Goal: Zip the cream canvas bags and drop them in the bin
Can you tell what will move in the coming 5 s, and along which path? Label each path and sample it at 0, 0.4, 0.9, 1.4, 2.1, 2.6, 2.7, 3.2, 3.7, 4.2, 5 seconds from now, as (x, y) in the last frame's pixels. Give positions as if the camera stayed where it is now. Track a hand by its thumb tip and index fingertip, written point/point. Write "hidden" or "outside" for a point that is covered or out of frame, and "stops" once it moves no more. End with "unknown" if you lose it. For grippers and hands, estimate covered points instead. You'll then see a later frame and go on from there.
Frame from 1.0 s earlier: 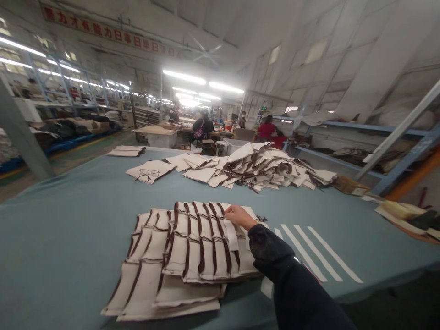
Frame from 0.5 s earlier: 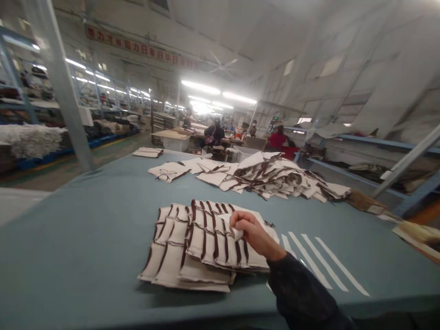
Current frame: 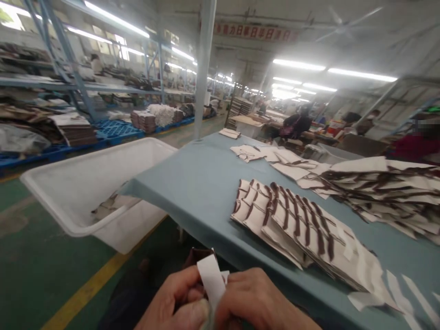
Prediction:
white fabric strip: (213, 282) outside outside outside outside outside outside outside outside outside outside
cream canvas bag with brown lining: (203, 275) outside outside outside outside outside outside outside outside outside outside
left hand: (211, 309)/(220, 302) (167, 329)/outside outside outside (158, 323)/outside (150, 326)/outside (149, 326)/outside (145, 326)/outside (145, 321)/outside outside outside
right hand: (222, 320)/outside outside outside (186, 307)/(185, 320) outside (161, 326)/outside (160, 325)/outside (154, 329)/outside (154, 325)/outside (155, 326)/outside unknown

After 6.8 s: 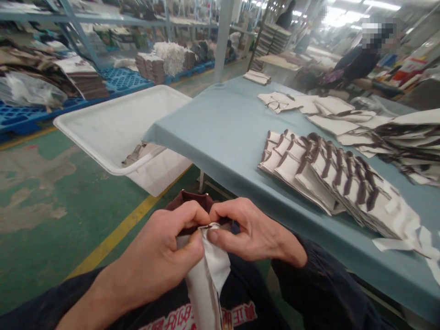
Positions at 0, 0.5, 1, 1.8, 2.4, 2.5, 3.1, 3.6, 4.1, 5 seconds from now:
white fabric strip: (217, 263) (207, 267) (208, 275) (203, 297) (196, 282) (195, 282) (179, 279) (177, 290) (175, 298) (126, 258)
cream canvas bag with brown lining: (203, 280) (197, 280) (193, 289) (187, 292) (178, 274) (179, 275) (172, 268) (170, 275) (167, 281) (180, 260)
left hand: (196, 234)/(208, 242) (187, 236)/(205, 240) (185, 239)/(204, 241) (190, 251)/(170, 266) (182, 225)/(167, 259) (185, 227)/(167, 261) (183, 232)/(160, 259) (171, 254)/(156, 271) (183, 262)/(157, 282) (133, 221)/(128, 237)
right hand: (208, 236)/(220, 238) (205, 241)/(209, 242) (197, 222)/(207, 245) (190, 253)/(200, 264) (190, 239)/(203, 252) (187, 240)/(204, 251) (183, 234)/(206, 251) (178, 245)/(198, 264) (163, 274)/(194, 261) (209, 233)/(222, 239)

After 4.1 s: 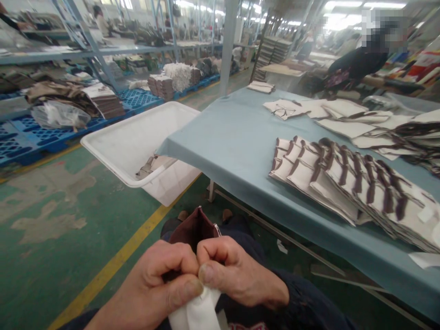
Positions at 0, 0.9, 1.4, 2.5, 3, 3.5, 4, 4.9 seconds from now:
white fabric strip: (202, 312) (159, 270) hidden hidden hidden hidden hidden hidden
cream canvas bag with brown lining: (192, 293) (205, 272) (231, 271) (229, 276) (223, 276) (225, 276) (222, 274) (221, 272)
left hand: (207, 275)/(182, 295) (164, 234)/(156, 249) (216, 240)/(232, 250) (214, 240)/(230, 240) (208, 242)/(213, 251) (211, 246)/(215, 250) (214, 236)/(215, 242) (211, 232)/(217, 238)
right hand: (193, 286)/(215, 274) (231, 246)/(242, 252) (231, 253)/(248, 257) (223, 241)/(239, 246) (222, 242)/(229, 249) (222, 240)/(229, 245) (221, 230)/(227, 235) (222, 232)/(225, 234)

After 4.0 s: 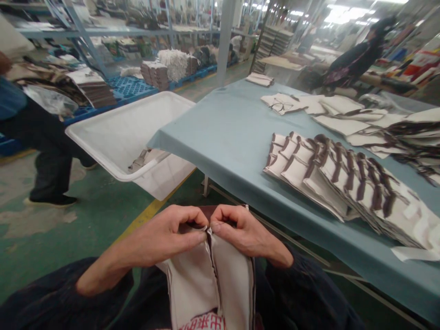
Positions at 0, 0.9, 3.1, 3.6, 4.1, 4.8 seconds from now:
cream canvas bag with brown lining: (210, 273) (209, 271) hidden (196, 273) (187, 274) (187, 282)

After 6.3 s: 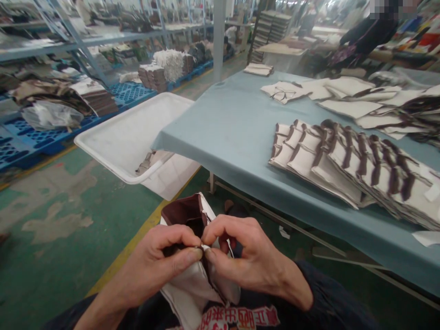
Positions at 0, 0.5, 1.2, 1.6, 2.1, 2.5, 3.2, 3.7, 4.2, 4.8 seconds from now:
cream canvas bag with brown lining: (196, 278) (199, 275) (203, 273) (207, 278) (220, 271) (222, 273) (227, 276) (228, 276) (230, 269) (211, 277)
left hand: (197, 250)/(193, 265) (199, 248)/(197, 262) (194, 240)/(191, 252) (196, 234)/(202, 243) (204, 246)/(209, 251) (210, 248)/(215, 251) (212, 260)/(222, 243) (210, 265)/(222, 242) (198, 276)/(219, 231) (200, 237)/(202, 259)
right hand: (209, 253)/(207, 255) (216, 244)/(212, 253) (210, 235)/(211, 241) (213, 240)/(212, 239) (208, 232)/(230, 245) (216, 230)/(217, 248) (219, 243)/(234, 255) (215, 241)/(231, 253) (219, 234)/(228, 246) (205, 260)/(221, 263)

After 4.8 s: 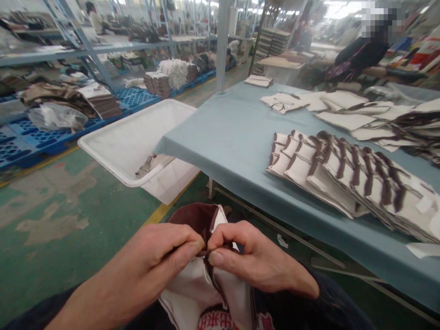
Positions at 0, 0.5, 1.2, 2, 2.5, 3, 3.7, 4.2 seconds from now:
cream canvas bag with brown lining: (206, 280) (195, 278) (207, 270) (208, 276) (207, 282) (200, 280) stops
left hand: (197, 240)/(198, 262) (203, 256)/(186, 285) (199, 259)/(187, 282) (202, 254)/(188, 278) (206, 262)/(189, 281) (203, 234)/(172, 255) (190, 244)/(190, 259) (213, 249)/(193, 272)
right hand: (201, 263)/(217, 267) (210, 263)/(216, 271) (212, 229)/(225, 250) (206, 221)/(212, 243) (199, 265)/(216, 272) (202, 256)/(224, 273) (197, 241)/(218, 258) (227, 254)/(206, 243)

